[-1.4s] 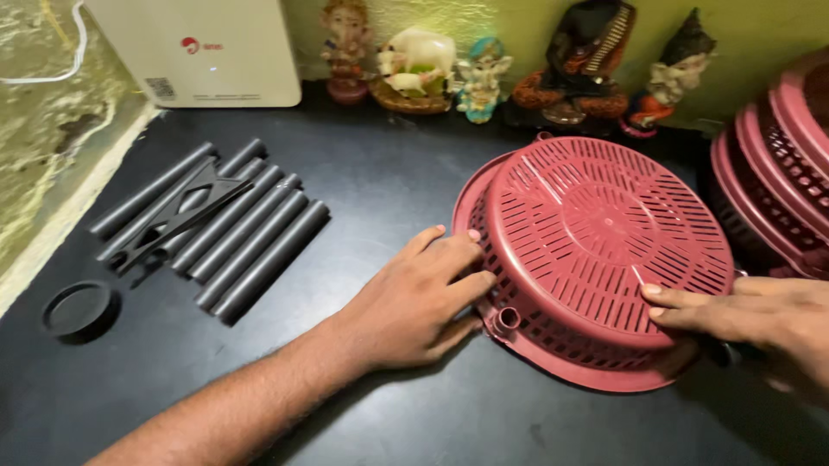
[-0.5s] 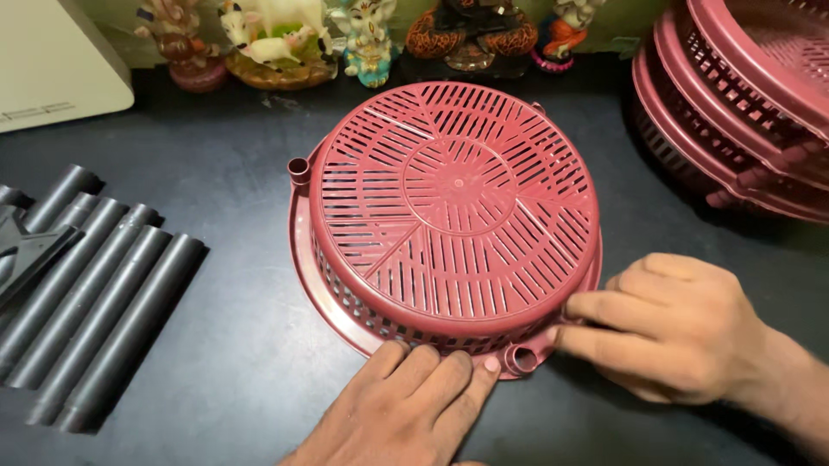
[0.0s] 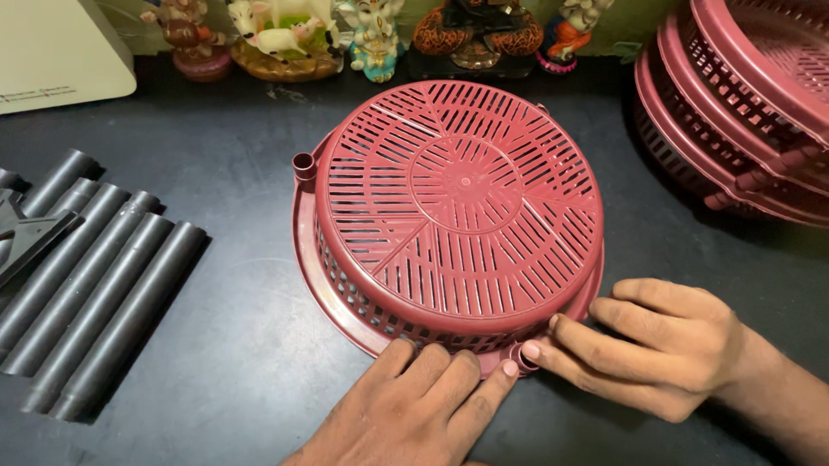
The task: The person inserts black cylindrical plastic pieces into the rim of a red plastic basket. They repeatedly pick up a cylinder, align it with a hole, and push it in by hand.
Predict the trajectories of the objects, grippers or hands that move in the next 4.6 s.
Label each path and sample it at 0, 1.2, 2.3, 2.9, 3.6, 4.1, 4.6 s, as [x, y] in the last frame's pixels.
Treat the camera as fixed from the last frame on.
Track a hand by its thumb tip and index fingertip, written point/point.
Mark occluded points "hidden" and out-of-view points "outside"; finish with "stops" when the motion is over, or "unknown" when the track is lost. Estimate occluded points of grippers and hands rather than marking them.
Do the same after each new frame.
short black flared plastic cylinder: hidden hidden [588, 347] [605, 353] [633, 363] [563, 412] [500, 457]
left hand: [473, 427]/[497, 359] outside/[486, 356] [471, 400]/[496, 351] [481, 425]/[494, 350] [515, 453]/[497, 365] [493, 442]/[497, 409] [465, 459]/[469, 410]
right hand: [557, 343]/[528, 335] [572, 339]/[543, 329] [539, 367]/[531, 344] [553, 366]/[546, 333] [616, 368]/[585, 339] outside [562, 352]/[536, 333]

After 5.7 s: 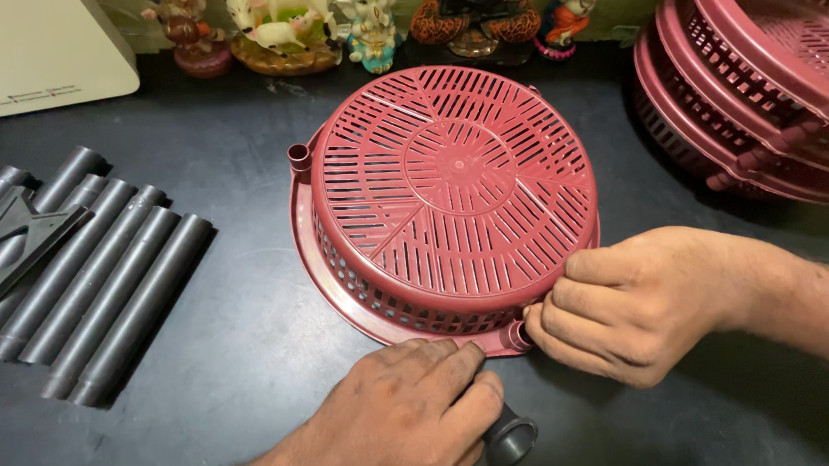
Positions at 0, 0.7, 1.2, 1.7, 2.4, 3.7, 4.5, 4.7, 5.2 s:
red slotted plastic basket: [451, 205] [458, 213] [501, 256] [485, 254] [469, 255] [476, 256] stops
short black flared plastic cylinder: [508, 435] [522, 444] [609, 380] [722, 295] [725, 280] [723, 279] [709, 275] [712, 277] [712, 283]
left hand: [471, 441]/[469, 397] [476, 444]/[471, 412] [571, 398]/[573, 404] [699, 335]/[677, 286] [701, 330]/[667, 279] [713, 326]/[676, 275] [699, 320]/[659, 275] stops
right hand: [556, 318]/[537, 303] [546, 348]/[557, 331] [675, 360]/[659, 335] [664, 324]/[676, 296] [667, 315]/[660, 301] [657, 299]/[664, 273] [667, 298]/[682, 282] [664, 298]/[666, 268] [671, 302]/[674, 279]

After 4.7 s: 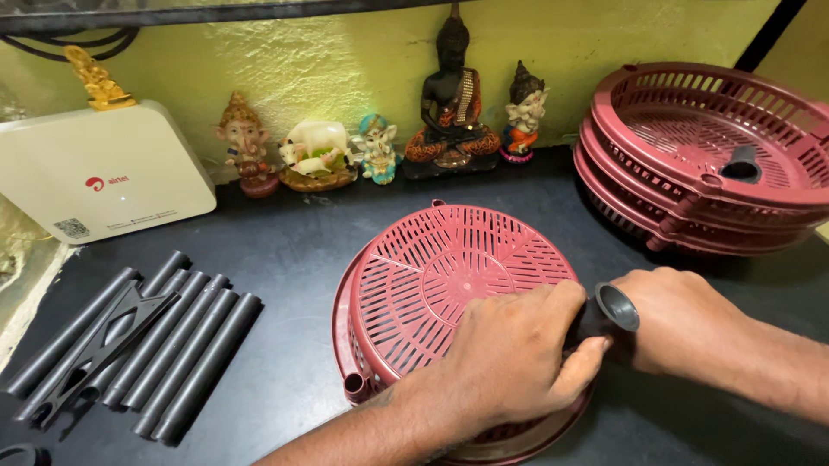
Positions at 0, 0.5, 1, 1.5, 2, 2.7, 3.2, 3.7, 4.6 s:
short black flared plastic cylinder: [605, 315] [606, 319] [604, 316] [602, 315] [601, 315] [606, 315] [606, 316] [602, 314] [588, 300]
left hand: [601, 348]/[573, 316] [602, 351]/[575, 318] [602, 353]/[574, 318] [599, 351]/[572, 316] [597, 349]/[569, 314] [596, 350]/[582, 299] [597, 349]/[575, 310] [595, 347]/[572, 315] [588, 330]/[563, 303]
right hand: [617, 346]/[614, 321] [623, 348]/[623, 329] [619, 335]/[614, 325] [607, 336]/[605, 319] [626, 345]/[625, 328] [618, 332]/[622, 335] [622, 347]/[627, 349] [619, 342]/[623, 342] [593, 331]/[604, 330]

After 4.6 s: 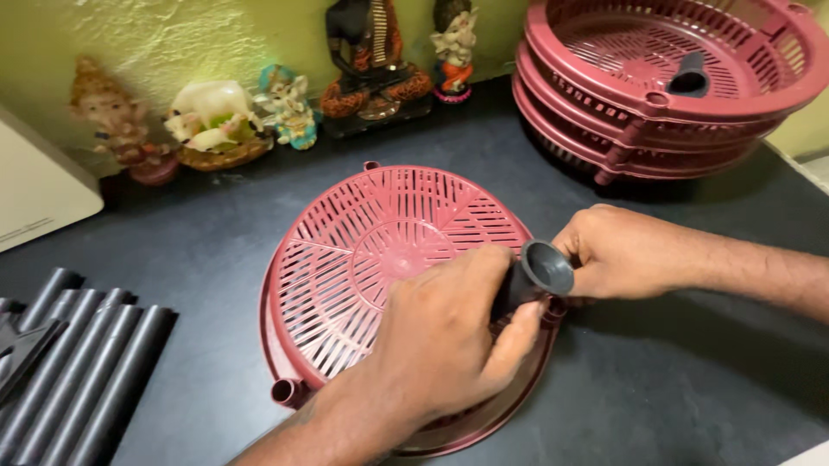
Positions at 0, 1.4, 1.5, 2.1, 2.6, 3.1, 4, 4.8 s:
red slotted plastic basket: [405, 298] [407, 299] [397, 301] [397, 248] [385, 265] [381, 266] [387, 262] [389, 262]
short black flared plastic cylinder: [535, 274] [536, 276] [513, 267] [550, 273] [564, 217] [539, 245] [535, 248] [533, 261]
left hand: [537, 310]/[507, 282] [531, 310]/[501, 285] [511, 293]/[488, 265] [545, 308]/[530, 245] [519, 337]/[513, 286] [524, 337]/[502, 272] [514, 321]/[493, 299] [512, 302]/[504, 279]
right hand: [545, 293]/[557, 287] [566, 324]/[543, 307] [552, 326]/[529, 306] [555, 316]/[529, 244] [584, 212]/[551, 164] [555, 234]/[516, 209] [543, 259]/[516, 219] [542, 287]/[508, 231]

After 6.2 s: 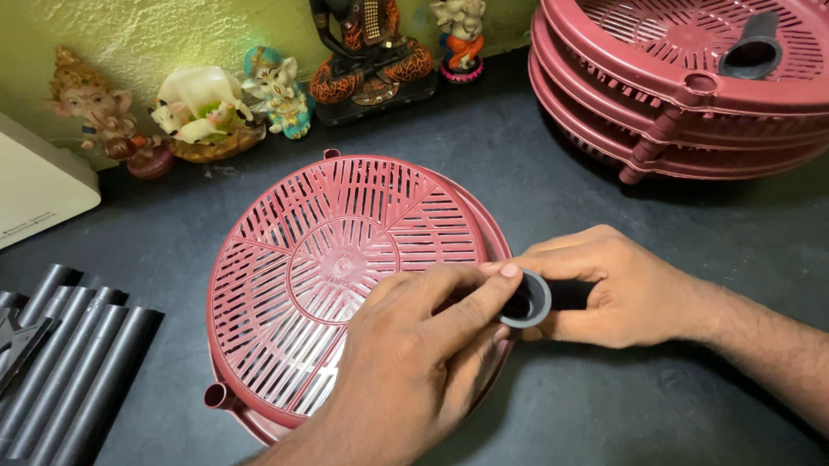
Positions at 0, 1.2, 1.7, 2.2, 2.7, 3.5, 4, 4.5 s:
left hand: [500, 345]/[513, 274] [511, 346]/[499, 295] [515, 343]/[501, 301] [514, 338]/[502, 310] [507, 339]/[496, 293] [496, 341]/[505, 302] [494, 339]/[499, 299] [497, 372]/[516, 310]
right hand: [529, 333]/[491, 276] [531, 336]/[511, 299] [531, 333]/[510, 298] [524, 335]/[509, 303] [537, 334]/[499, 245] [531, 322]/[495, 237] [521, 330]/[509, 247] [540, 320]/[507, 201]

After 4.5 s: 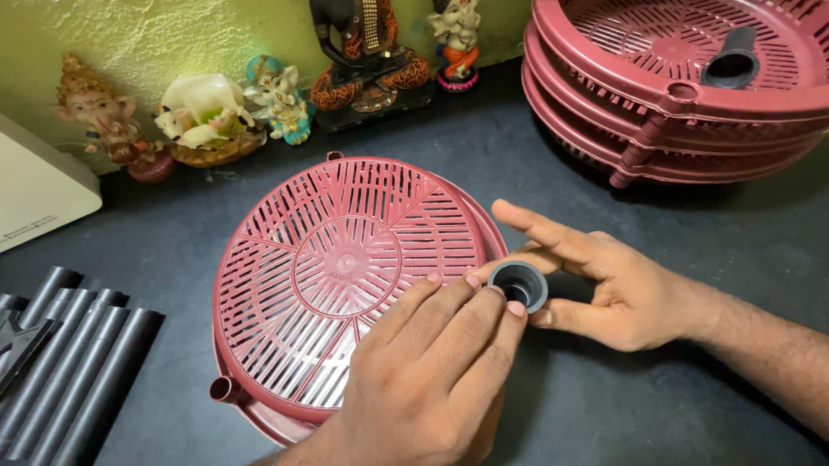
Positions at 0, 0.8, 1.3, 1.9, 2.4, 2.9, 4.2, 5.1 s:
left hand: [497, 365]/[514, 304] [492, 338]/[502, 296] [477, 340]/[478, 266] [484, 345]/[467, 254] stops
right hand: [536, 320]/[502, 204] [535, 315]/[503, 236] [530, 335]/[494, 211] [525, 324]/[485, 228] [519, 327]/[504, 253] [537, 323]/[490, 210] [537, 322]/[490, 211] [536, 334]/[494, 253]

